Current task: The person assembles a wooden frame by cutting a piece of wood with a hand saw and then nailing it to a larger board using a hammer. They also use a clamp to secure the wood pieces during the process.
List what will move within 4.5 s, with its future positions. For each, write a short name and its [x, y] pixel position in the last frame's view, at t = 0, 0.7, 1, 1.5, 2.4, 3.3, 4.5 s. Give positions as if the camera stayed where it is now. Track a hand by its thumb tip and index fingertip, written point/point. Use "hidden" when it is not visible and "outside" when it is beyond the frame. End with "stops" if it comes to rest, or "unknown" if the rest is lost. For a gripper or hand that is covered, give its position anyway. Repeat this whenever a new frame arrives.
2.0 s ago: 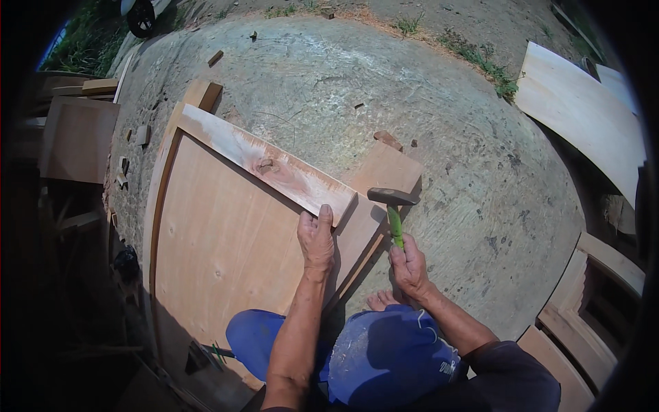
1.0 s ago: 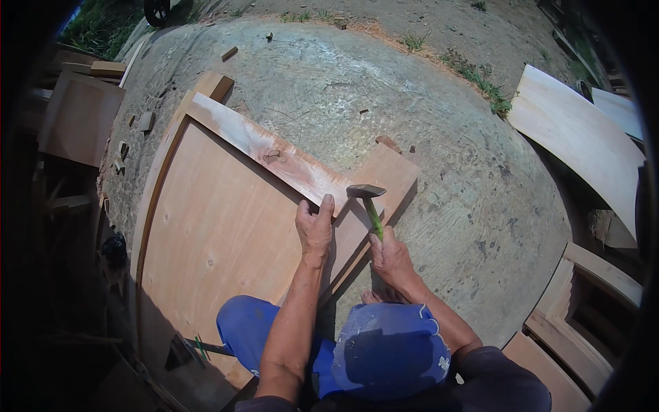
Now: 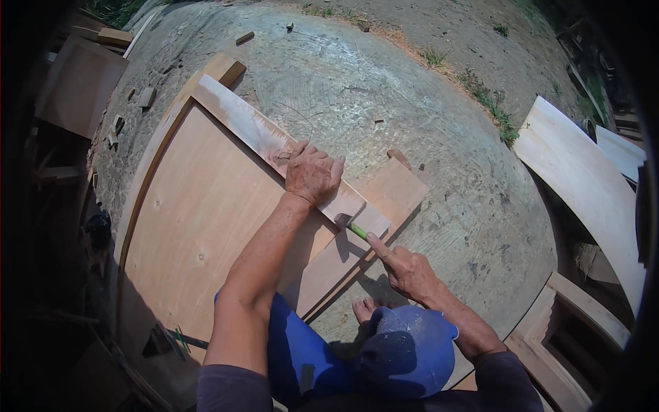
green-handled hammer: [354, 228] [362, 240] [362, 227] [358, 229] [347, 139] [197, 65] [235, 61]
left hand: [340, 159]/[329, 167] [337, 164]/[321, 173] [338, 165]/[325, 171] [338, 164]/[325, 173] [335, 162]/[324, 168] [342, 166]/[342, 155] [337, 170]/[339, 167]
right hand: [391, 265]/[370, 236] [394, 264]/[377, 234] [395, 260]/[377, 233] [394, 264]/[371, 240] [368, 182]/[366, 157] [225, 82]/[212, 66] [245, 79]/[240, 72]

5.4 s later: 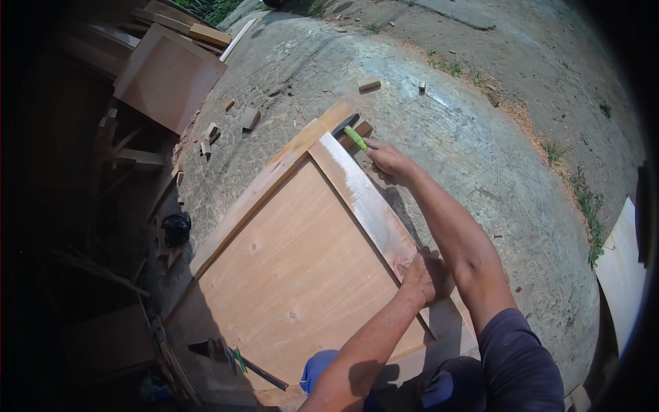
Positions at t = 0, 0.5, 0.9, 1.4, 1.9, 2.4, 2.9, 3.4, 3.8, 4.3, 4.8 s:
green-handled hammer: [352, 134] [492, 283] [486, 315] [485, 322] [471, 341] [403, 338] [325, 371] [277, 409] [277, 409] hidden hidden
pale wooden plank with knot: [385, 227] [391, 244] [390, 245] [391, 246] [394, 231] [394, 231] [394, 231] [394, 231] [394, 231] [394, 231] hidden
left hand: [445, 273]/[444, 275] [444, 273]/[431, 276] [442, 271]/[428, 274] [445, 266]/[432, 266] [441, 327]/[443, 298] [394, 362]/[394, 348] outside outside outside outside outside
right hand: [370, 152]/[362, 139] [494, 317]/[490, 301] [487, 347]/[487, 325] [482, 352]/[489, 328] [478, 360]/[481, 344] [434, 344]/[420, 335] [370, 356]/[346, 355] outside outside outside [148, 387]/[151, 383]

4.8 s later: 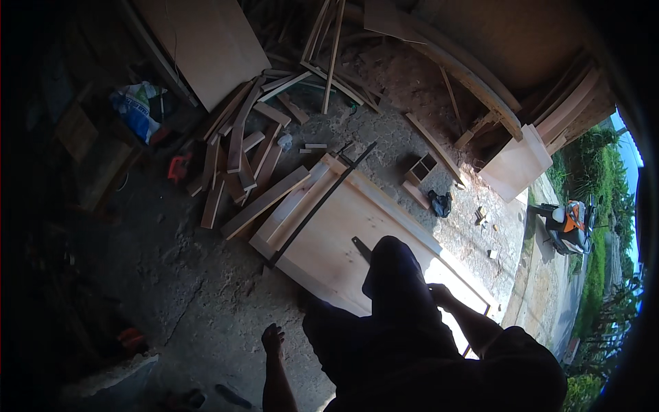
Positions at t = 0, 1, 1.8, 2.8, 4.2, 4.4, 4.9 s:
long metal bar clamp: [321, 201] [321, 201] [343, 191] [338, 190] stops
left hand: [275, 325]/[275, 324] [320, 236]/[320, 240] [334, 205]/[331, 211] [334, 200]/[332, 205] stops
right hand: [424, 293]/[421, 290] [403, 183]/[403, 182] [357, 159]/[348, 163] [348, 158]/[343, 157] stops

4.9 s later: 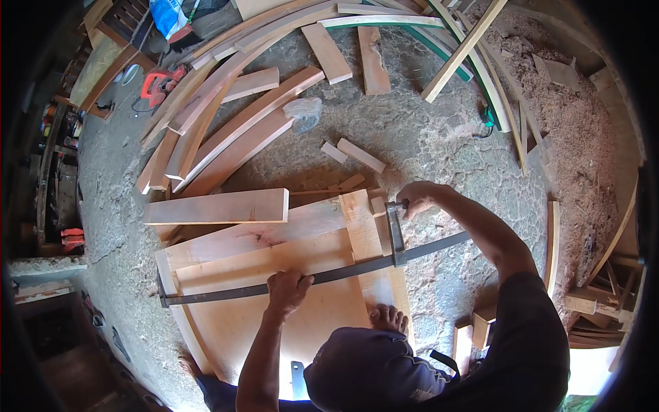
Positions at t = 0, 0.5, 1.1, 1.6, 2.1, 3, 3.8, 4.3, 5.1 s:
long metal bar clamp: [329, 276] [333, 274] [328, 276] [357, 266] [348, 266] [345, 267] [349, 268] [349, 267] [344, 272]
wooden compartment box: [484, 328] [484, 328] [484, 328] [484, 328] [506, 318] [478, 257] stops
left hand: [313, 279]/[304, 283] [312, 278]/[303, 282] [308, 279]/[300, 283] [299, 279]/[292, 282] [293, 279]/[293, 273] [294, 278]/[290, 279] [294, 280]/[292, 278] [299, 278]/[293, 279] [339, 265]/[373, 262]
right hand: [405, 219]/[405, 210] [415, 210]/[409, 203] [412, 209]/[409, 202] [416, 222]/[419, 208] [490, 309]/[488, 317] [469, 274]/[466, 270] [449, 282]/[445, 274] [448, 289]/[446, 285] [441, 273]/[435, 277]

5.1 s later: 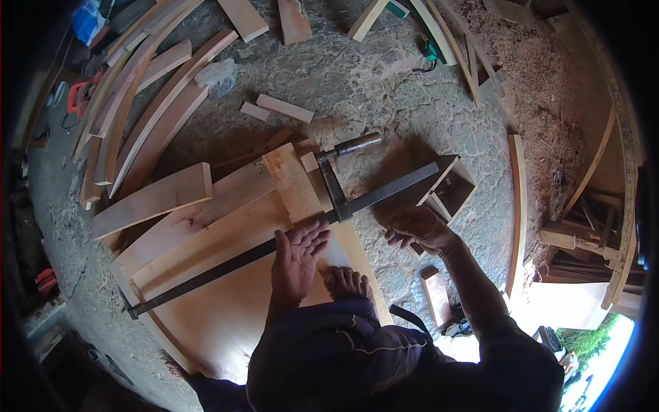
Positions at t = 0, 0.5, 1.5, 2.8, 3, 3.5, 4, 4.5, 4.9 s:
handful of nails: [394, 235] [321, 248] [320, 274] [321, 274] [326, 276] [325, 263] [291, 259] [319, 255] [317, 262]
left hand: [275, 233]/[314, 223] [280, 221]/[333, 208] [315, 252]/[326, 261] [313, 256]/[325, 264] [319, 259]/[331, 266] [303, 242]/[329, 250] [252, 247]/[291, 236] [284, 239]/[323, 230] [295, 241]/[324, 240]
right hand: [394, 222]/[390, 227] [349, 240]/[336, 230] [410, 233]/[410, 229] [411, 232]/[409, 228] [423, 235]/[424, 235] [334, 259]/[337, 254] [358, 193]/[361, 189] [327, 241]/[322, 235] [346, 239]/[352, 235]

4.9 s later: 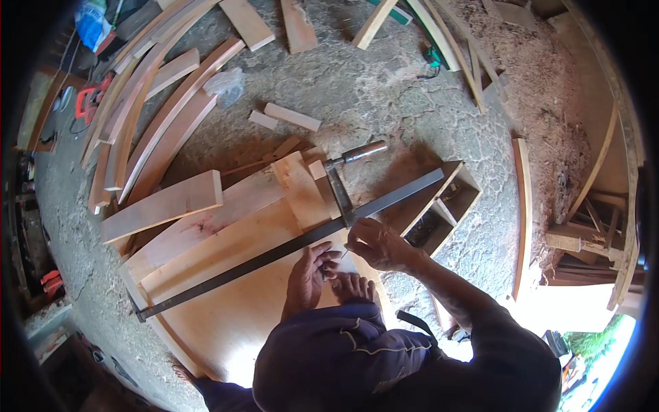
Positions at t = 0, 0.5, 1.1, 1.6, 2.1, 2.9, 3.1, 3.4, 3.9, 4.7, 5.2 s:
long metal bar clamp: [293, 245] [293, 245] [293, 245] [293, 245] [293, 245] [267, 271] [267, 269] [269, 269] [202, 378] outside outside
handful of nails: [324, 268] [304, 284] [311, 286] [333, 273] hidden hidden hidden hidden hidden hidden hidden
left hand: [302, 247]/[331, 246] [294, 263]/[311, 265] [302, 266]/[317, 269] [320, 251]/[341, 253] [283, 286]/[294, 299] [185, 341]/[187, 345] [185, 340]/[180, 340] [194, 333]/[187, 338] [157, 347]/[190, 348] [114, 406]/outside outside
right hand: [353, 245]/[358, 241] [426, 232]/[420, 230] [418, 232]/[415, 228] [397, 232]/[393, 230] [342, 209]/[346, 175] [344, 194]/[351, 165] [348, 191]/[351, 165] [370, 184]/[372, 150] outside unknown

